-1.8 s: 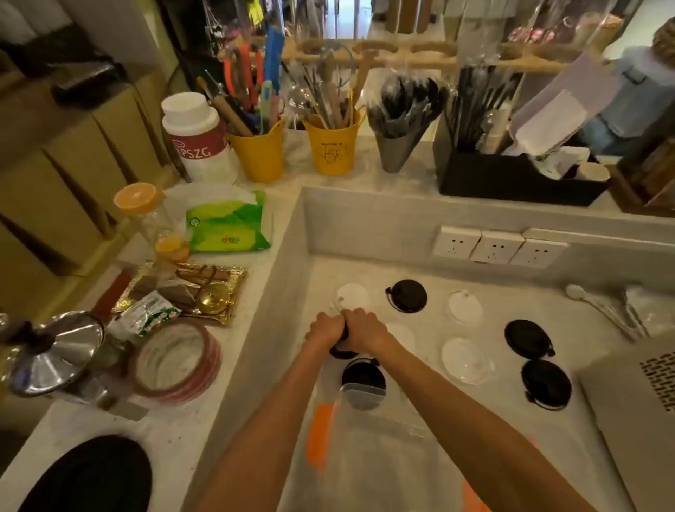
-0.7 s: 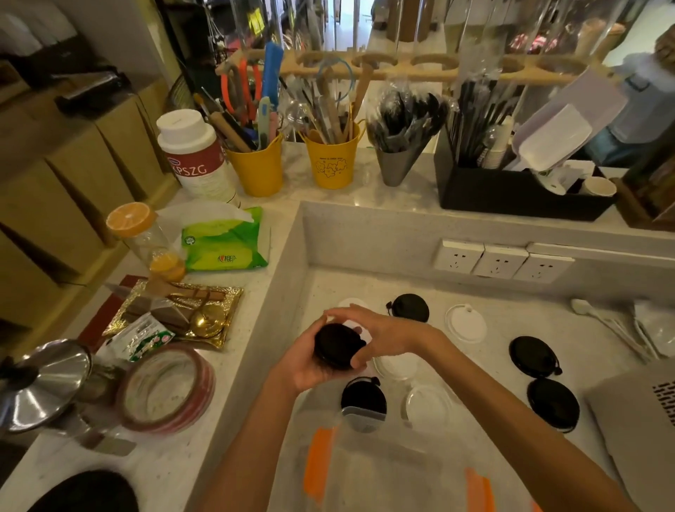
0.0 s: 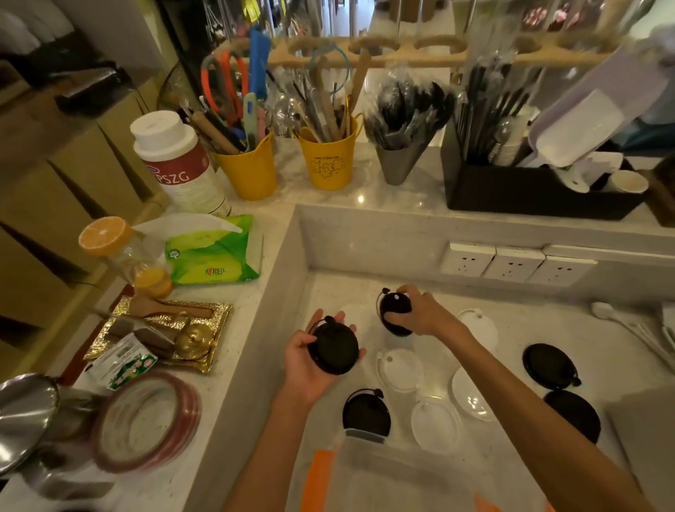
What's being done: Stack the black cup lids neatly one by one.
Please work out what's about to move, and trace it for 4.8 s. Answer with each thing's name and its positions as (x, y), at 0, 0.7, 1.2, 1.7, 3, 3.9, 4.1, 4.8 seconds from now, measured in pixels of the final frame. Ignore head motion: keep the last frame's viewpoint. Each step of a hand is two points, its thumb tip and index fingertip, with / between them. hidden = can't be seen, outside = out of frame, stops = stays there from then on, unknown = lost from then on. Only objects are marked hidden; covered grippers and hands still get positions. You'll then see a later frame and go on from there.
black cup lid: (397, 312) (354, 361) (315, 356) (321, 374) hidden hidden hidden hidden
black cup lid: (366, 416) (366, 416) (364, 415) (370, 369) (444, 380) (408, 358) (408, 359) hidden
black cup lid: (550, 365) (550, 365) (550, 365) (550, 365) (550, 365) (539, 359) (512, 335) (421, 363)
left hand: (325, 337)/(330, 313) (323, 320)/(349, 308) (298, 324)/(307, 313) (305, 327)/(319, 325) (432, 326)/(461, 340) (411, 334)/(415, 323) (408, 333)/(413, 323) (397, 318)/(422, 324)
right hand: (386, 317)/(399, 292) (336, 359)/(355, 324) (367, 421)/(357, 388) (365, 376)/(374, 349) (458, 414)/(439, 350) (527, 359)/(553, 348) (497, 337)/(519, 314) (416, 379)/(421, 332)

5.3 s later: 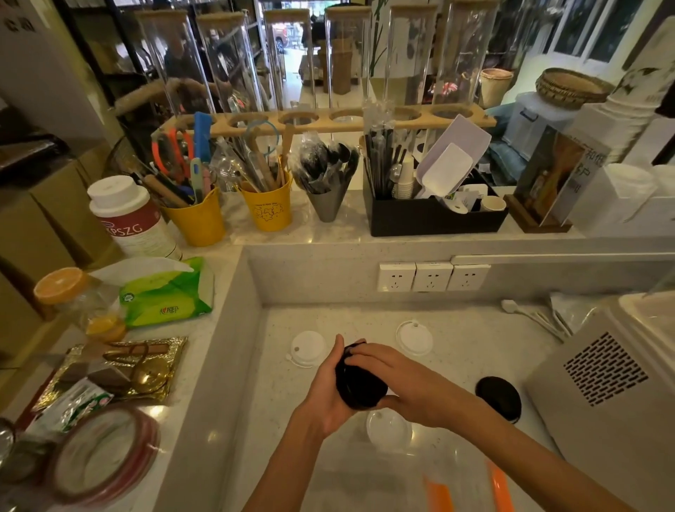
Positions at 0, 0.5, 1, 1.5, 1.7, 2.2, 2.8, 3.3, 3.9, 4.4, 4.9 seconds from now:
black cup lid: (498, 398) (494, 396) (477, 379) (347, 381) (345, 383) (333, 383) (327, 383) (333, 440) outside outside outside
left hand: (347, 336)/(374, 347) (361, 344)/(379, 347) (349, 347)/(365, 347) (331, 344)/(338, 336) (328, 344)/(334, 333) (322, 348)/(340, 347) (317, 380)/(317, 360) (325, 421)/(329, 402) (300, 439)/(306, 431) (308, 445)/(319, 433) (308, 444)/(317, 434)
right hand: (370, 400)/(345, 355) (498, 419)/(494, 378) (463, 381)/(487, 358) (339, 352)/(346, 383) (337, 351)/(352, 376) (344, 355)/(349, 362) (348, 381)/(350, 371) (343, 440)/(343, 412) outside/(349, 487) (334, 506)/(335, 472) outside/(348, 489)

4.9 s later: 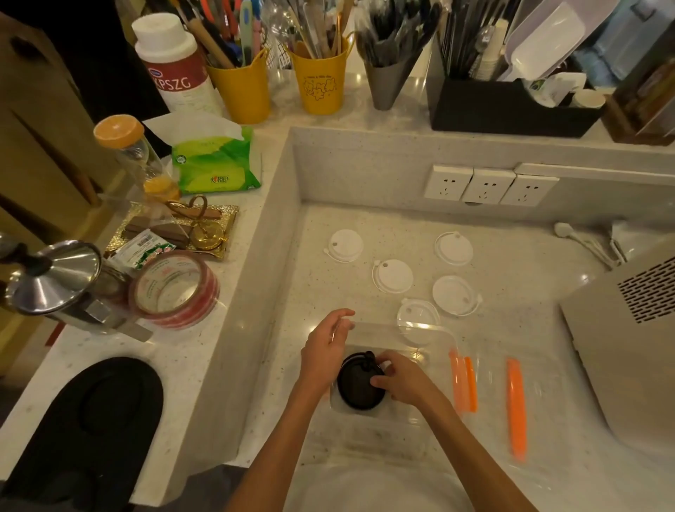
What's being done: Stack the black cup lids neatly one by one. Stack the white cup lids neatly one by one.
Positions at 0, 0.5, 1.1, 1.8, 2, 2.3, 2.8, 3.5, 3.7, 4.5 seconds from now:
white cup lid: (345, 246) (345, 246) (345, 246) (345, 246) (337, 238) (339, 240) (350, 265) (339, 267) hidden hidden
white cup lid: (392, 276) (392, 276) (392, 276) (392, 276) (392, 276) (392, 276) (386, 254) (361, 260) (366, 258) (355, 265)
left hand: (346, 318)/(355, 312) (346, 318)/(355, 312) (346, 319)/(356, 313) (328, 260)/(336, 262) (331, 249)/(338, 251) (328, 247)/(342, 251) (338, 228)/(364, 242) (324, 229)/(358, 237) (346, 220)/(384, 228) (354, 235)/(364, 239)
right hand: (372, 381)/(375, 362) (377, 382)/(375, 362) (376, 382)/(374, 361) (363, 253)/(358, 235) (345, 252)/(332, 219) (333, 243)/(343, 223) (368, 231)/(378, 238) (357, 252)/(364, 233) (360, 252)/(369, 230) (389, 306)/(407, 284)

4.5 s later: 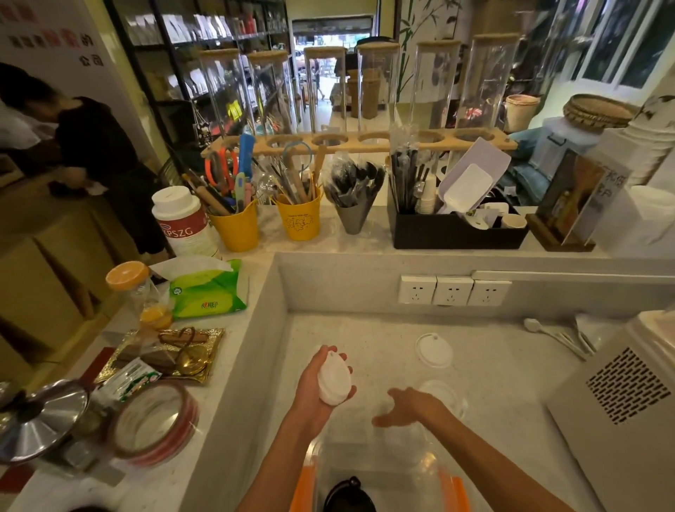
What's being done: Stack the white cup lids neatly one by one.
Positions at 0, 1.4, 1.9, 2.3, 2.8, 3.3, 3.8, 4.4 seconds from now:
white cup lid: (401, 420) (351, 384) (363, 383) (368, 383) (368, 386) (357, 387) (359, 395) hidden
white cup lid: (443, 398) (443, 398) (443, 398) (443, 398) (443, 398) (441, 390) (371, 362) (352, 378)
left hand: (331, 349)/(340, 352) (341, 346)/(355, 343) (368, 357)/(379, 359) (365, 353)/(383, 357) (370, 357)/(389, 362) (338, 351)/(362, 362) (347, 348)/(374, 354) (332, 344)/(353, 342)
right hand: (372, 419)/(391, 391) (346, 373)/(340, 361) (346, 395)/(354, 347) (354, 381)/(363, 349) (356, 378)/(365, 354) (434, 396)/(438, 370) (380, 355)/(384, 352) (344, 398)/(356, 349)

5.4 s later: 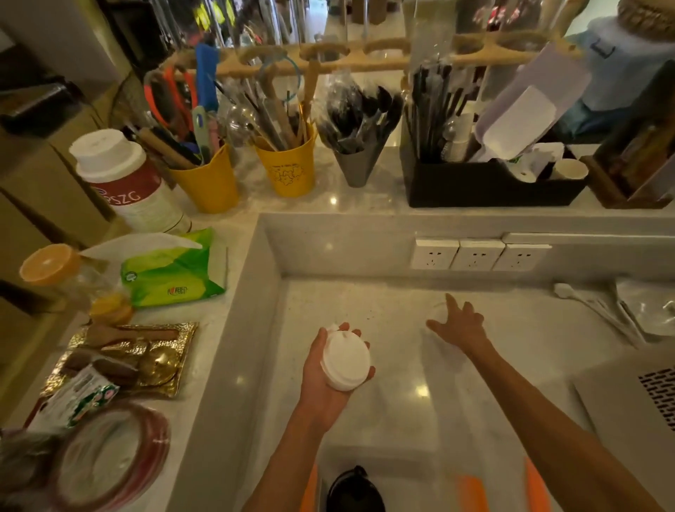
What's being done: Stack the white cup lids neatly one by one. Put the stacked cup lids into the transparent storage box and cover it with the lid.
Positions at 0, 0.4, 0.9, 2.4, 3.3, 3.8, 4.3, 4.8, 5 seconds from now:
white cup lid: (447, 315) (406, 333) (365, 394) (378, 424) outside outside outside outside outside
left hand: (330, 329)/(352, 329) (333, 333)/(354, 332) (349, 361)/(364, 340) (355, 401)/(376, 390) (406, 478)/(410, 456) (394, 477)/(402, 472) (390, 488)/(397, 480) (377, 489)/(392, 481) (362, 486)/(366, 479)
right hand: (428, 322)/(450, 299) (396, 337)/(404, 312) (356, 408)/(371, 361) (393, 437)/(395, 395) (410, 504)/(410, 439) outside/(383, 462) outside/(385, 473) outside/(382, 476) outside/(389, 473)

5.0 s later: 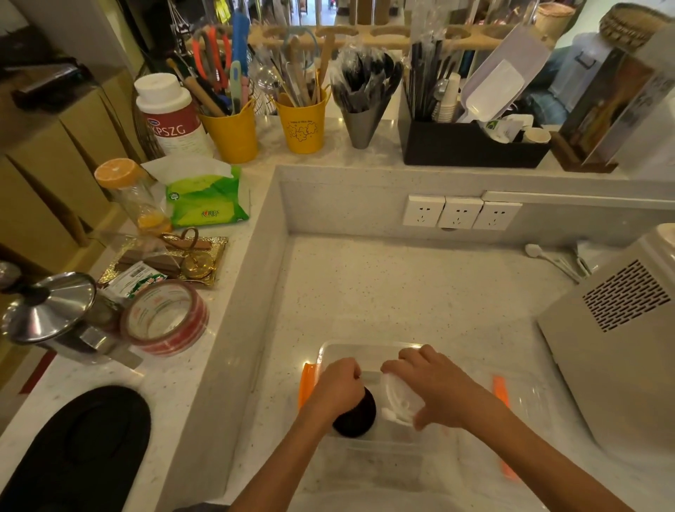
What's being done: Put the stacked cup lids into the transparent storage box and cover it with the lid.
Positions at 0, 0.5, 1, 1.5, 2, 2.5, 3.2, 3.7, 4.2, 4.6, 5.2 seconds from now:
black cup lid: (355, 414) (357, 396) (358, 395) (357, 395) (357, 395) (355, 395) (355, 394) (353, 389) stops
white cup lid: (403, 398) (395, 411) (396, 413) (395, 409) (394, 413) (395, 410) (396, 408) (398, 405) (398, 397) (399, 395) (403, 402)
left hand: (358, 378)/(362, 377) (357, 401)/(361, 374) (356, 402)/(365, 373) (357, 410)/(366, 375) (360, 409)/(366, 376) (359, 404)/(364, 375) (360, 401)/(361, 368) (325, 372)/(323, 338) (324, 372)/(320, 339) (324, 374)/(318, 341) (409, 335)/(407, 316)
right hand: (410, 423)/(382, 363) (408, 436)/(392, 378) (387, 424)/(393, 383) (385, 413)/(391, 379) (383, 412)/(396, 383) (383, 411)/(394, 374) (397, 399)/(390, 362) (449, 385)/(442, 370) (380, 429)/(367, 408) (371, 411)/(392, 415) (501, 403)/(501, 394)

